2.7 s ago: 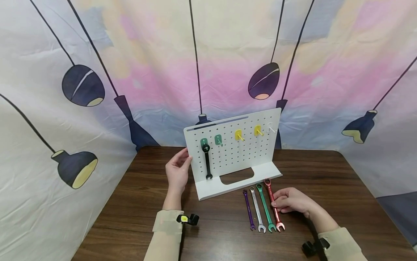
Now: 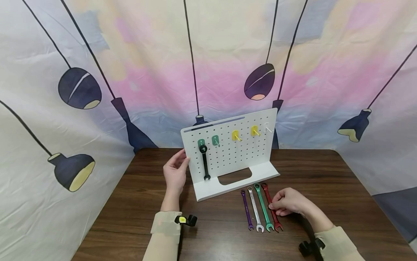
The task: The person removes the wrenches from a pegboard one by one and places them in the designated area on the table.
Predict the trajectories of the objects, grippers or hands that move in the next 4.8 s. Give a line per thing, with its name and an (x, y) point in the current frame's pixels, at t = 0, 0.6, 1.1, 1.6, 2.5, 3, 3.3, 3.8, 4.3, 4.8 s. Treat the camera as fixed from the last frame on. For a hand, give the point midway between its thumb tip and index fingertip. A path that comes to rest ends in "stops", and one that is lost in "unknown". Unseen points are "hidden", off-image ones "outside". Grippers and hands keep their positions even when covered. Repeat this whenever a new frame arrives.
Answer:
right hand: (267, 208) (268, 205) (269, 200) (268, 194) (248, 184) (243, 181) (237, 179) (227, 178) (214, 175) (206, 173)

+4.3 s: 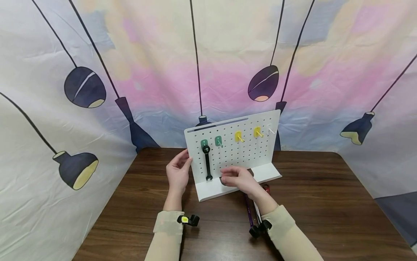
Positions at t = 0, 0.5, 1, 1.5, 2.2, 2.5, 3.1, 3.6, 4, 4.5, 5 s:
right hand: (216, 176) (208, 173) (202, 166) (200, 168) (202, 170) stops

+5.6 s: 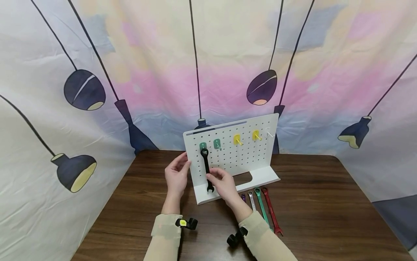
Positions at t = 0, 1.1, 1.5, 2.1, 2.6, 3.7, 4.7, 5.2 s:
black wrench: (207, 170) (208, 171) (208, 170) (207, 171) (207, 169) (244, 176) (272, 187) (281, 196)
right hand: (202, 174) (202, 175) (202, 174) (202, 174) (202, 173) (239, 178) (266, 185) (275, 193)

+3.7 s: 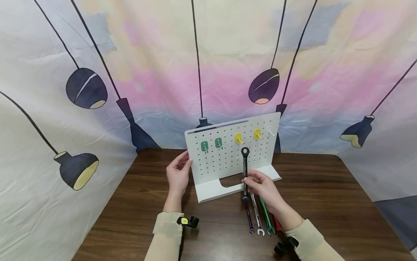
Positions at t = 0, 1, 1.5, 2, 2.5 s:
black wrench: (246, 175) (273, 186) (282, 195) (283, 203) (283, 206)
right hand: (240, 177) (268, 184) (277, 193) (278, 200) (278, 203)

